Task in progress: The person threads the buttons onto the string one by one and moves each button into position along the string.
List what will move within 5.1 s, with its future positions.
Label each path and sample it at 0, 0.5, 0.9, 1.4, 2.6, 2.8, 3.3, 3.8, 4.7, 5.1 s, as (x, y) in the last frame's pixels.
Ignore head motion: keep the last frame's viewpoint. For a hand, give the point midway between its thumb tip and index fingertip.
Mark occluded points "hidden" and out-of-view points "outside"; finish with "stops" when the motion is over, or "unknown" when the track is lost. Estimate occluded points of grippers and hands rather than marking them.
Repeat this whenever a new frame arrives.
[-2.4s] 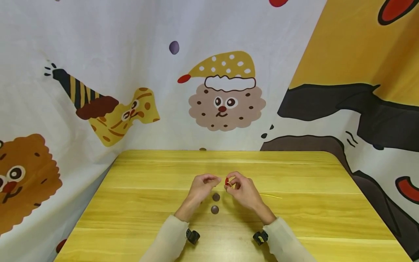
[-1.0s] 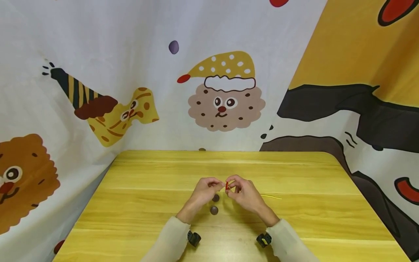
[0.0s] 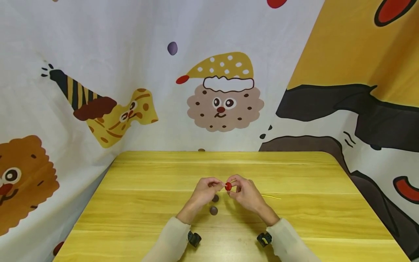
bright red button: (228, 186) (228, 187) (228, 186) (230, 187) (233, 192) (234, 192) (237, 192) (239, 191) (243, 191) (244, 191)
thin yellow string: (263, 195) (264, 195) (264, 195) (266, 196) (242, 193) (242, 193) (232, 189) (233, 188) stops
right hand: (228, 190) (228, 189) (229, 188) (230, 188) (234, 194) (235, 195) (238, 195) (240, 195) (245, 194) (246, 194)

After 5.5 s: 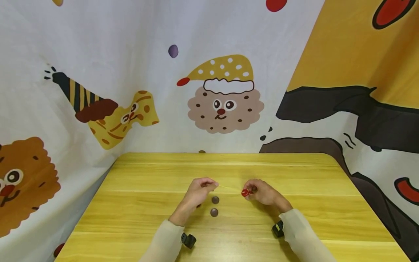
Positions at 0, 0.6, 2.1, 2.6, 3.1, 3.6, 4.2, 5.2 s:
thin yellow string: (236, 190) (237, 190) (227, 186) (226, 188) (263, 198) (263, 198) (262, 197) (257, 197)
left hand: (219, 186) (219, 186) (221, 186) (221, 186) (223, 187) (223, 188) (219, 186) (203, 190)
right hand: (246, 196) (246, 196) (228, 189) (226, 190) (228, 191) (228, 192) (229, 193) (229, 202)

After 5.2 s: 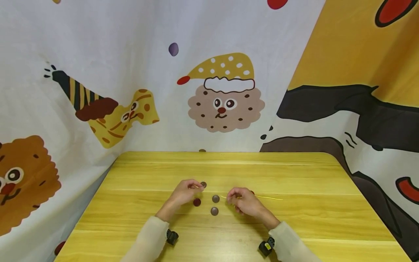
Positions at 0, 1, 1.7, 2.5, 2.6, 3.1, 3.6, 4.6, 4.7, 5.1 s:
dark red button: (197, 202) (197, 202) (198, 202) (198, 202) (198, 202) (197, 202) (198, 201) (199, 198) (199, 197) (201, 193)
left hand: (204, 189) (199, 200) (199, 201) (199, 203) (199, 203) (199, 203) (198, 203) (199, 198) (199, 198) (200, 193)

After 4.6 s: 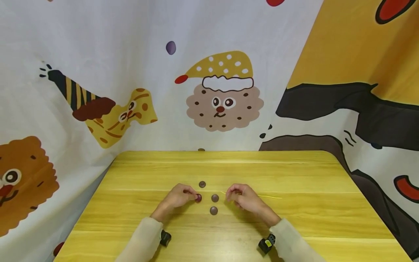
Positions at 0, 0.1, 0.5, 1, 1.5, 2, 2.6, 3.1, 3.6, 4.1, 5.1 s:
dark red button: (198, 198) (198, 197) (200, 192) (200, 188) (203, 184) (208, 181) (212, 181) (216, 181) (218, 182) stops
left hand: (198, 198) (198, 197) (199, 193) (200, 189) (203, 185) (208, 183) (212, 181) (216, 182) (218, 183) stops
right hand: (229, 197) (229, 197) (230, 195) (230, 192) (230, 190) (231, 188) (230, 188) stops

